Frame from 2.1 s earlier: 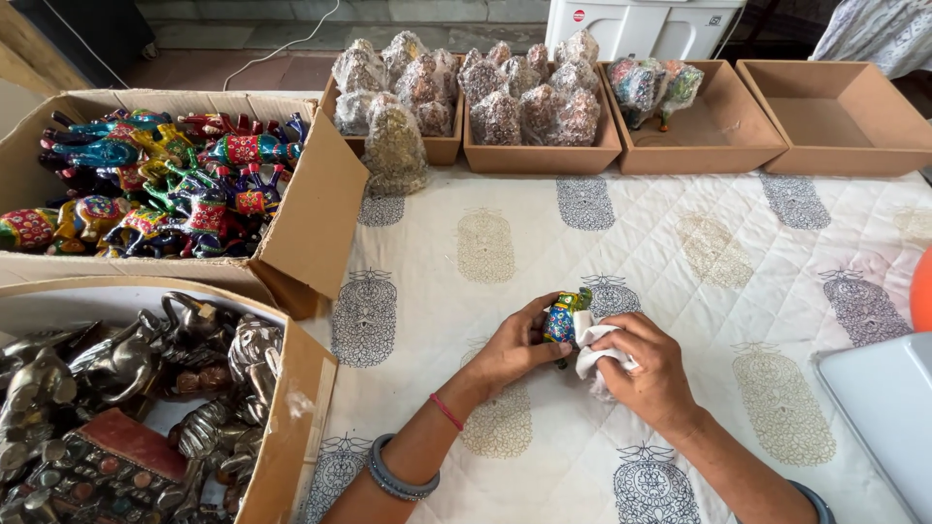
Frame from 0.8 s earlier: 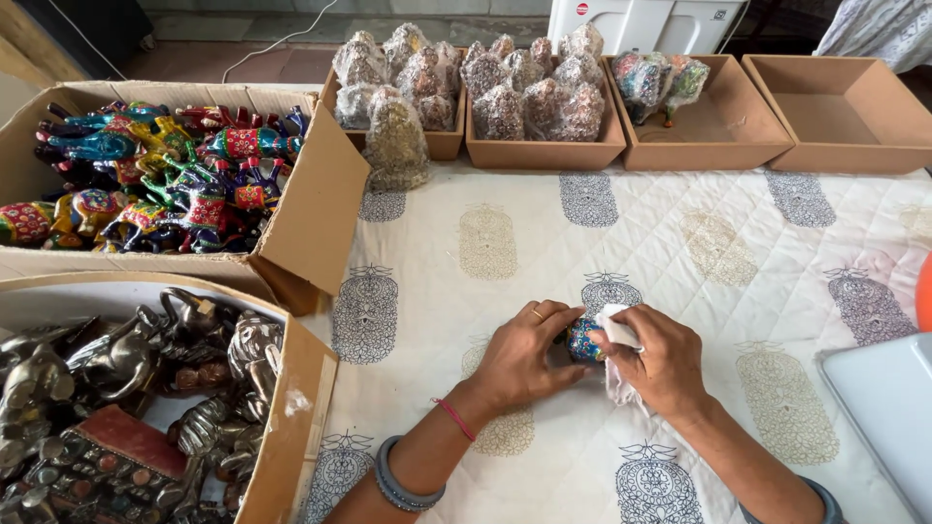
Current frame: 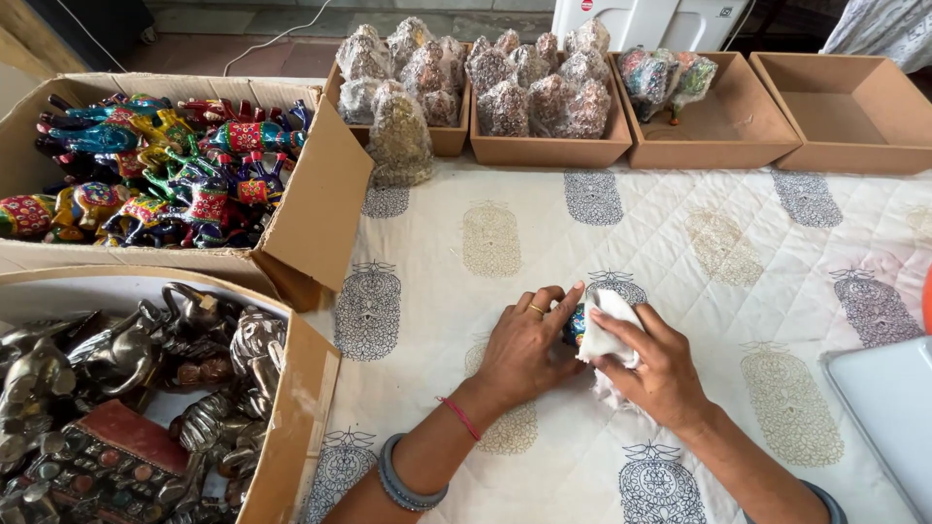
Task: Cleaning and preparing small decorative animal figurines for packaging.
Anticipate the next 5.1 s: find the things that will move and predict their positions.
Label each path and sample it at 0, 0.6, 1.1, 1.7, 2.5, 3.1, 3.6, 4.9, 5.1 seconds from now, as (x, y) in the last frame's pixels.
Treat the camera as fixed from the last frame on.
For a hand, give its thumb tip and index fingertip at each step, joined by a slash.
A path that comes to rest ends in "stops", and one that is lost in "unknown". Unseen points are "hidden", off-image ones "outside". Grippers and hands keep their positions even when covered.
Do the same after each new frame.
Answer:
blue and green painted elephant figurine: (575, 325) (594, 331) (591, 335) (583, 346) (566, 304) (570, 318) (571, 319) (560, 310) (562, 312)
white wiping cloth: (607, 332) (646, 317) (621, 329) (587, 317) (585, 345) (603, 328) (618, 357) (589, 310) (567, 318)
left hand: (580, 364)/(580, 283) (584, 366)/(578, 283) (587, 371)/(558, 283) (576, 367)/(576, 307) (562, 348)/(547, 277) (565, 348)/(551, 282) (563, 346)/(549, 280) (563, 311)/(556, 272) (555, 304)/(554, 266)
right hand: (594, 357)/(595, 312) (637, 321)/(637, 300) (612, 325)/(605, 318) (594, 337)/(575, 317) (601, 370)/(578, 353) (589, 348)/(594, 306) (605, 349)/(613, 339) (593, 341)/(591, 300) (570, 363)/(564, 314)

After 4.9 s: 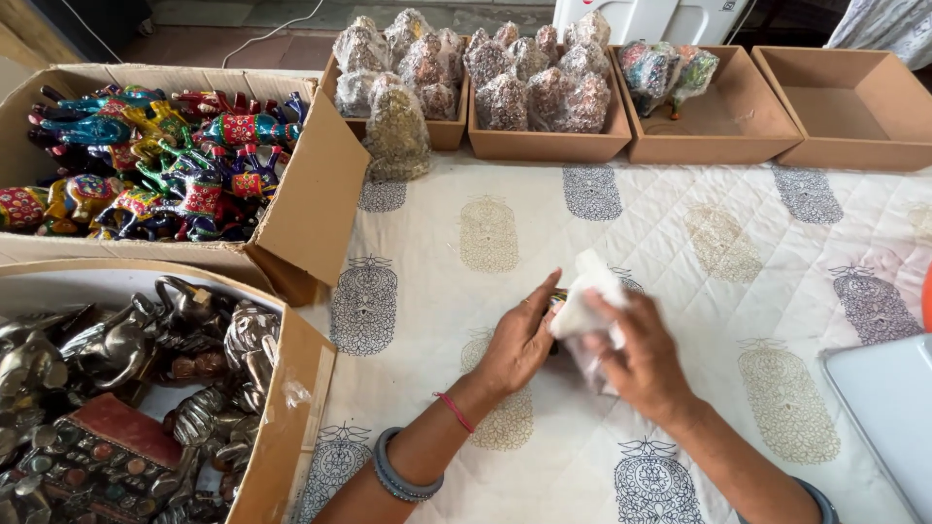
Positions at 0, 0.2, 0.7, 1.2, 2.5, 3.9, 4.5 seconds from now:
white wiping cloth: (588, 309) (566, 317) (592, 325) (614, 325) (591, 340) (631, 325) (607, 331)
left hand: (562, 309)/(555, 270) (554, 303)/(553, 264) (570, 317)/(567, 274) (549, 296)/(556, 285) (542, 283)/(545, 290) (578, 323)/(567, 284) (583, 353)/(563, 272)
right hand: (593, 340)/(590, 298) (569, 361)/(563, 312) (571, 359)/(585, 300) (615, 313)/(617, 293) (569, 370)/(585, 317) (632, 334)/(630, 293) (594, 340)/(605, 331)

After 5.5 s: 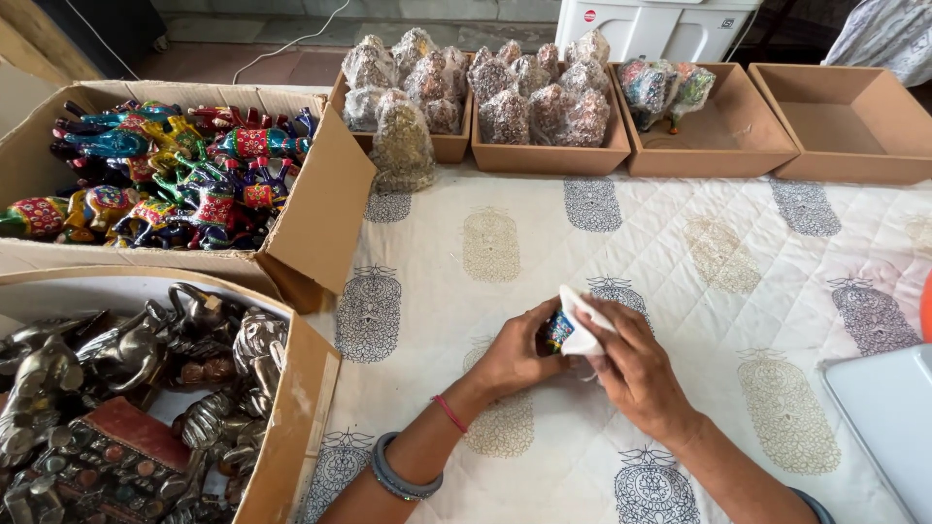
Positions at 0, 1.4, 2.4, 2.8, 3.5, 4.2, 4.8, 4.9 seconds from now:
white wiping cloth: (582, 325) (579, 341) (584, 362) (587, 359) (647, 316) (599, 324) stops
left hand: (573, 365)/(569, 297) (558, 345)/(556, 283) (550, 361)/(581, 312) (551, 366)/(585, 316) (559, 361)/(577, 311) (569, 363)/(574, 293) (571, 362)/(574, 302) (573, 363)/(576, 312)
right hand: (585, 353)/(577, 312) (594, 372)/(574, 330) (596, 373)/(588, 342) (594, 372)/(593, 348) (658, 317)/(654, 297) (591, 341)/(593, 309) (587, 342)/(601, 317) (588, 345)/(599, 320)

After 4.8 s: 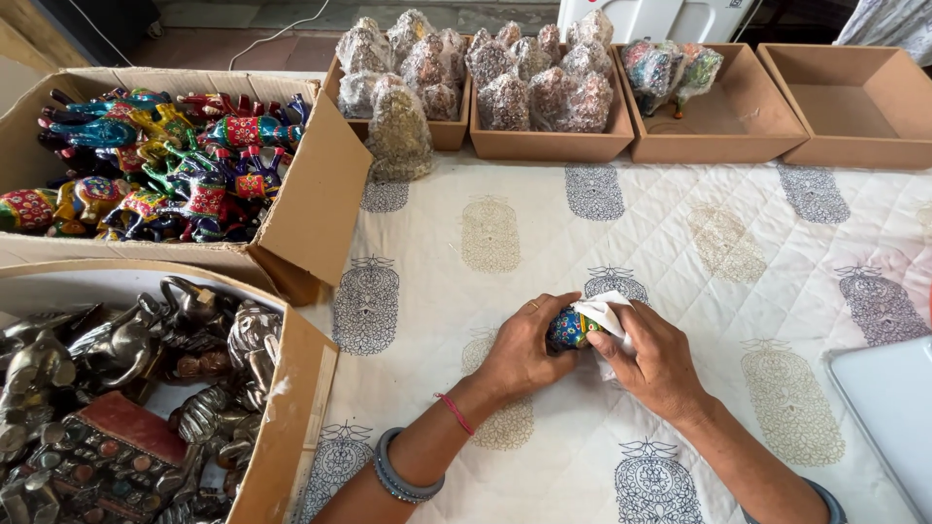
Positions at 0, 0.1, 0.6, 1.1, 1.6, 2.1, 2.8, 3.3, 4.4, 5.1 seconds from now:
blue and green painted elephant figurine: (571, 329) (571, 331) (576, 333) (576, 325) (568, 318) (558, 300) (564, 308) (571, 313) stops
white wiping cloth: (604, 316) (605, 318) (642, 323) (613, 321) (609, 317) (617, 315) (601, 342) (602, 318) (654, 310) (610, 330)
left hand: (571, 355)/(575, 293) (573, 357)/(577, 304) (577, 357)/(585, 289) (585, 356)/(565, 264) (580, 346)/(566, 288) (579, 328)/(548, 292) (578, 337)/(549, 294) (563, 341)/(566, 276) (565, 344)/(558, 292) (566, 346)/(555, 268)
right hand: (588, 335)/(602, 309) (588, 338)/(601, 312) (625, 327)/(636, 306) (587, 345)/(603, 312) (595, 337)/(608, 305) (609, 326)/(613, 298) (620, 349)/(598, 322) (589, 342)/(593, 300) (647, 311)/(650, 291) (599, 333)/(597, 310)

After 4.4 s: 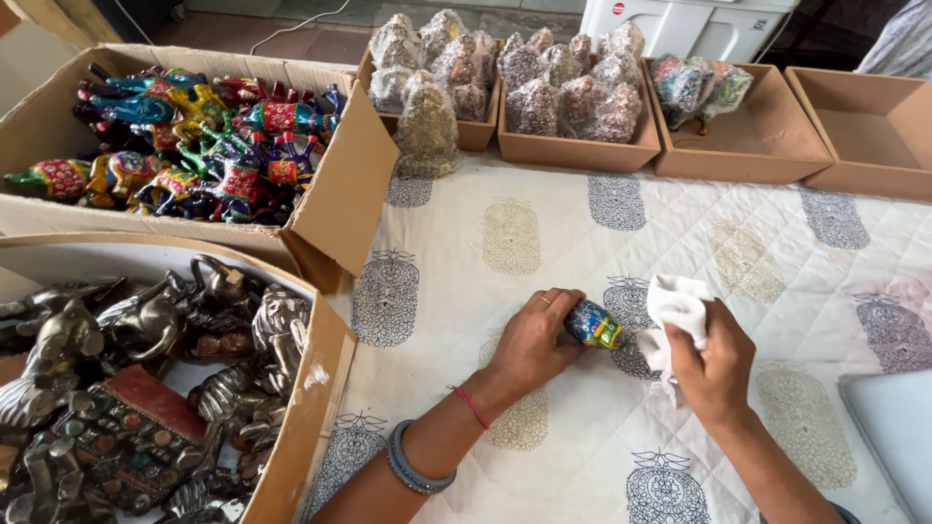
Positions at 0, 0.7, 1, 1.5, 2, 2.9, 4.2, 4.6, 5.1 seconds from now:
blue and green painted elephant figurine: (593, 326) (591, 324) (593, 328) (590, 350) (587, 347) (602, 332) (616, 353) (598, 335) hidden
white wiping cloth: (674, 320) (629, 337) (628, 351) (609, 350) (609, 346) (638, 333) (650, 336) (632, 326) (609, 345)
left hand: (583, 349)/(580, 296) (583, 350)/(578, 273) (593, 357)/(596, 273) (587, 360)/(591, 263) (591, 360)/(586, 261) (607, 367)/(589, 290) (619, 393)/(621, 308) (608, 331)/(603, 299) (595, 315)/(600, 297)
right hand: (667, 321)/(672, 301) (619, 339)/(617, 317) (613, 346)/(614, 350) (610, 368)/(605, 331) (605, 369)/(593, 327) (621, 354)/(621, 319) (635, 323)/(625, 320) (613, 344)/(618, 300) (609, 375)/(599, 321)

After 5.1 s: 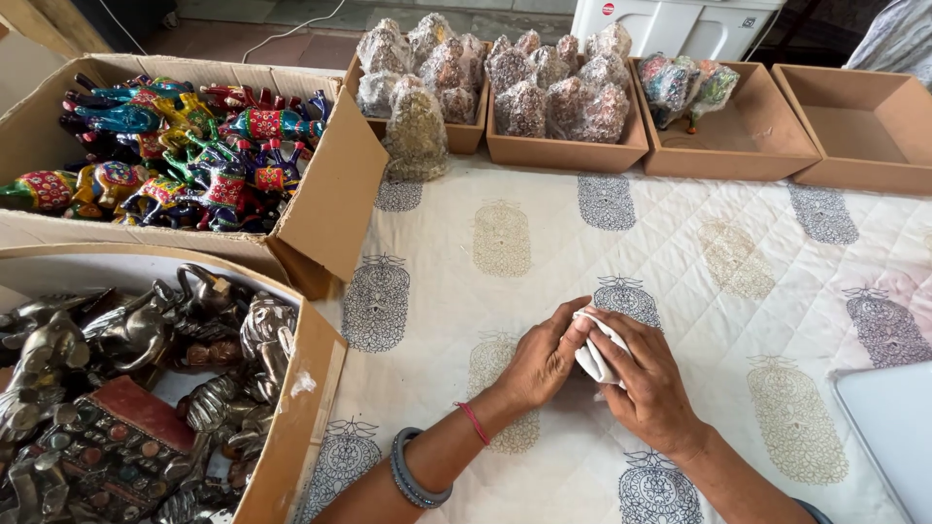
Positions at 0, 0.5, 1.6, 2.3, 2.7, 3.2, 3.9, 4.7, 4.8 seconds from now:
blue and green painted elephant figurine: hidden hidden hidden (572, 331) (571, 326) (571, 317) (563, 301) (550, 309) (552, 310)
white wiping cloth: (599, 348) (596, 354) (597, 356) (609, 337) (620, 342) (595, 333) (567, 348) (605, 341) (580, 341)
left hand: (583, 319)/(589, 300) (572, 308)/(589, 305) (577, 309)/(595, 323) (548, 293)/(585, 309) (541, 292)/(573, 290) (547, 296)/(567, 284) (536, 290)/(545, 275) (512, 279)/(556, 286) (515, 279)/(562, 288)
right hand: (600, 378)/(588, 324) (595, 374)/(578, 330) (597, 381)/(583, 330) (605, 361)/(599, 310) (609, 347)/(611, 311) (592, 371)/(597, 298) (592, 370)/(566, 336) (607, 361)/(598, 319) (596, 367)/(583, 312)

